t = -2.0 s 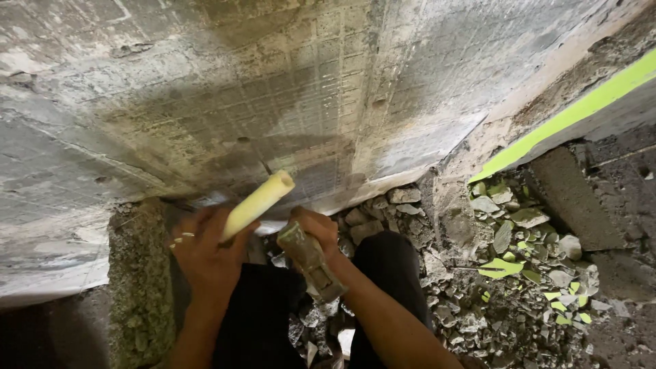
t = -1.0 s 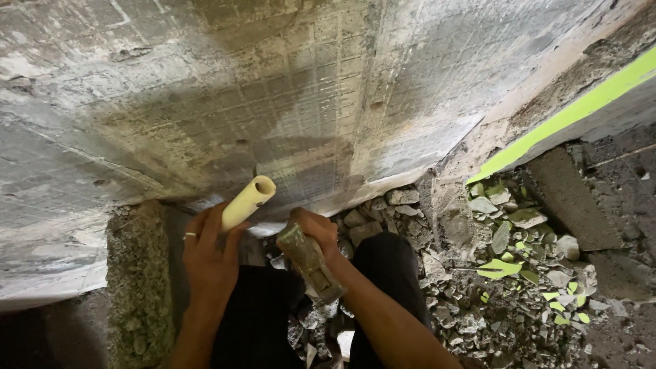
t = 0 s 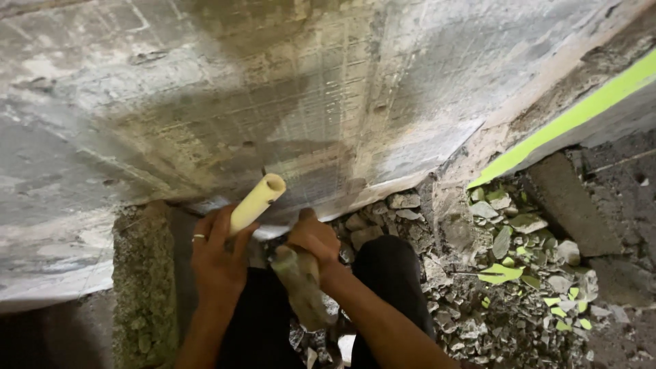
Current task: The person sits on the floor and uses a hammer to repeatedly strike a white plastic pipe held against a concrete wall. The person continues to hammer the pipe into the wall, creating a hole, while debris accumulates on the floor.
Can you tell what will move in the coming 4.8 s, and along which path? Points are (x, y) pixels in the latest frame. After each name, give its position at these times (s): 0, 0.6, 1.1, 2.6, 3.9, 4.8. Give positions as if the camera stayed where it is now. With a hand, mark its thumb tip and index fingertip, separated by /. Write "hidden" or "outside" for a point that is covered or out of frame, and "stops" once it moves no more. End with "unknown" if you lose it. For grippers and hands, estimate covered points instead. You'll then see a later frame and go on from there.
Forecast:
metal hammer with wooden handle: (300, 282) (299, 257) (289, 249) (306, 263) (295, 260) (295, 270)
right hand: (276, 246)/(286, 241) (297, 239)/(294, 232) (287, 243)/(288, 229) (292, 243)/(295, 230) (300, 230)/(287, 228) (287, 239)/(286, 236)

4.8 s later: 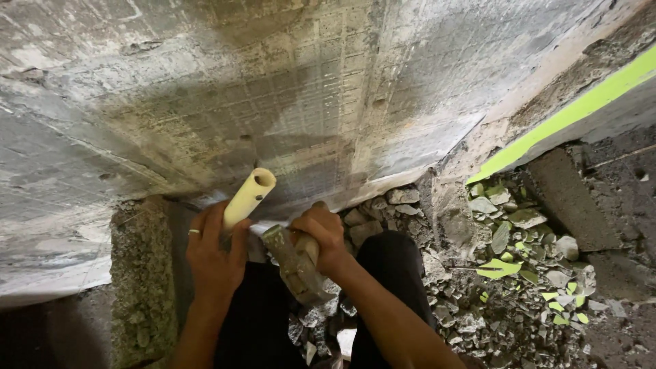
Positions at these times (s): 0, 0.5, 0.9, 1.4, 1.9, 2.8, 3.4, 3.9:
white plastic pipe with nail: (246, 200) (253, 198) (255, 196) (250, 185) (244, 178) (245, 184) (244, 184) (258, 195)
metal hammer with wooden handle: (296, 264) (309, 274) (309, 262) (294, 222) (326, 224) (310, 239) (319, 230) (313, 244)
left hand: (253, 221)/(232, 203) (251, 221)/(243, 207) (254, 221)/(236, 200) (251, 213)/(233, 199) (240, 212)/(232, 191) (239, 214)/(228, 196) (238, 216)/(226, 196) (253, 220)/(242, 211)
right hand: (289, 233)/(288, 231) (284, 236)/(296, 236) (294, 232)/(296, 224) (292, 223)/(295, 213) (302, 212)/(305, 188) (287, 221)/(300, 227) (295, 211)/(305, 216) (314, 215)/(308, 222)

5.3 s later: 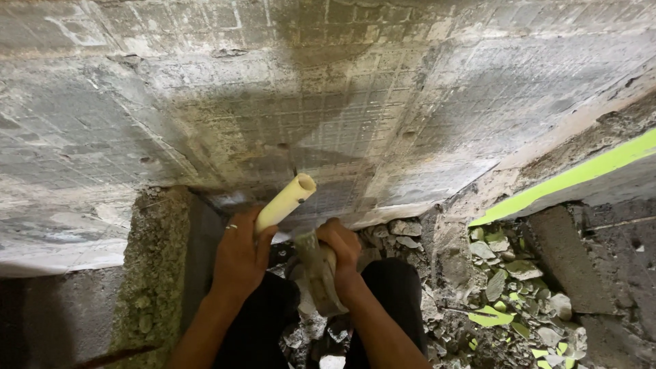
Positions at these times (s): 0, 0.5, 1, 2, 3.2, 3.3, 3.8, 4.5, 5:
white plastic pipe with nail: (282, 205) (282, 203) (286, 205) (283, 203) (268, 197) (269, 203) (271, 204) stops
metal hammer with wooden handle: (320, 272) (329, 277) (332, 281) (321, 267) (312, 255) (316, 259) (311, 264) (305, 267) (303, 270)
left hand: (276, 230)/(265, 211) (277, 230)/(264, 212) (281, 230)/(265, 209) (275, 226)/(263, 203) (264, 217)/(249, 200) (265, 221)/(250, 203) (269, 222)/(251, 203) stops
right hand: (316, 249)/(306, 236) (323, 248)/(315, 238) (318, 238)/(316, 247) (317, 227)/(317, 235) (316, 240)/(309, 231) (324, 242)/(310, 231) (315, 253)/(307, 236) (303, 238)/(307, 240) (303, 238)/(306, 240)

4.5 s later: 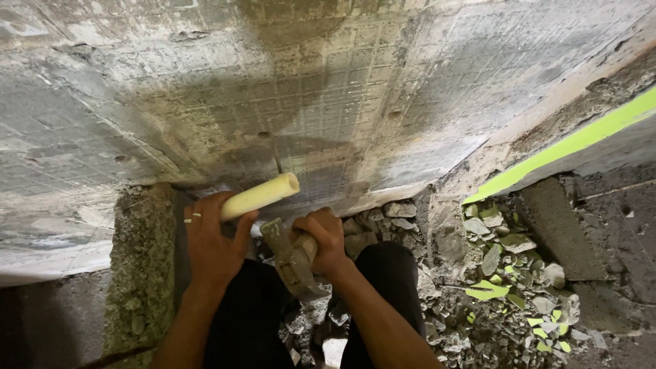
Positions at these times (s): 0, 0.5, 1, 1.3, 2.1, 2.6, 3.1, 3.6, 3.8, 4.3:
metal hammer with wooden handle: (292, 258) (291, 261) (290, 263) (289, 268) (305, 254) (293, 244) (315, 256) (302, 258) (303, 249) (304, 260)
left hand: (260, 215)/(235, 198) (258, 215)/(232, 197) (258, 212)/(233, 195) (259, 213)/(234, 196) (258, 211)/(235, 193) (254, 209)/(236, 193) (250, 205)/(235, 193) (251, 208)/(232, 194) (249, 206)/(231, 193) (259, 210)/(234, 195)
right hand: (288, 229)/(293, 231) (288, 228)/(292, 230) (286, 228)/(290, 232) (284, 231)/(288, 232) (293, 219)/(297, 216) (291, 227)/(291, 226) (303, 228)/(304, 225) (297, 246)/(296, 225) (300, 228)/(295, 221) (303, 244)/(297, 224)

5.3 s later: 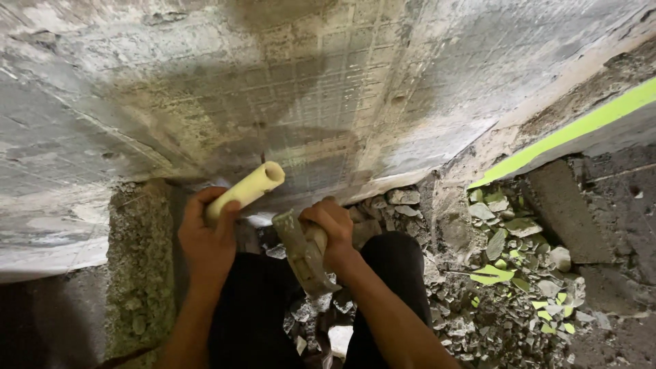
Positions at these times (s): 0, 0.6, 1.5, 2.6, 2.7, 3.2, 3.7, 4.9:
white plastic pipe with nail: (245, 192) (252, 196) (250, 187) (260, 188) (263, 188) (260, 185) (273, 192) (266, 181)
metal hammer with wooden handle: (304, 252) (301, 250) (290, 236) (307, 222) (321, 238) (318, 232) (307, 227) (316, 235)
left hand: (242, 203)/(224, 194) (262, 211)/(239, 200) (256, 207)/(241, 185) (268, 213)/(251, 206) (266, 213)/(249, 207) (269, 215)/(252, 215) (278, 221)/(264, 214) (263, 212)/(257, 203)
right hand: (298, 231)/(298, 217) (298, 236)/(296, 221) (293, 218)/(294, 217) (302, 208)/(298, 214) (308, 211)/(302, 217) (299, 210)/(305, 218) (296, 215)/(304, 218) (289, 222)/(299, 223)

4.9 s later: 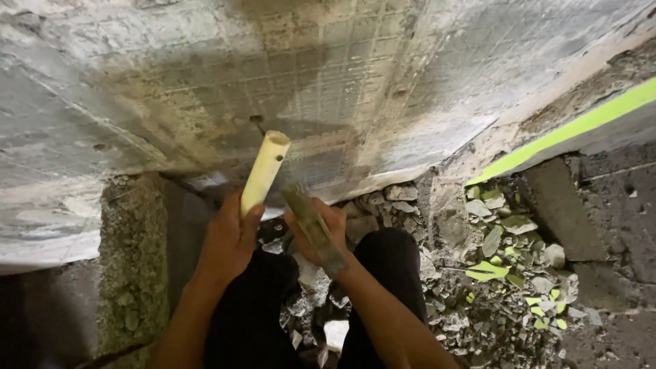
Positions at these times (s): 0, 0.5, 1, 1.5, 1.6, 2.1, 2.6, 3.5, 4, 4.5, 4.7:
white plastic pipe with nail: (262, 174) (259, 172) (260, 171) (260, 172) (250, 168) (259, 170) (244, 168) (257, 173) (248, 166) (250, 170) (254, 172)
metal hammer with wooden handle: (314, 230) (302, 207) (317, 212) (313, 219) (297, 208) (307, 215) (302, 224) (315, 216) (291, 202) (290, 212) (291, 208)
left hand: (259, 206)/(253, 197) (250, 201)/(246, 187) (250, 202)/(241, 186) (249, 202)/(243, 184) (241, 199)/(239, 182) (253, 201)/(241, 183) (249, 205)/(240, 181) (258, 208)/(242, 186) (250, 204)/(241, 185) stops
right hand: (286, 216)/(296, 218) (281, 207)/(293, 215) (283, 210)/(292, 209) (282, 212)/(296, 194) (276, 213)/(296, 219) (279, 207)/(299, 220) (291, 214)/(290, 213) (282, 200)/(294, 204) (271, 206)/(287, 209) (275, 213)/(287, 214) (272, 206)/(279, 207)

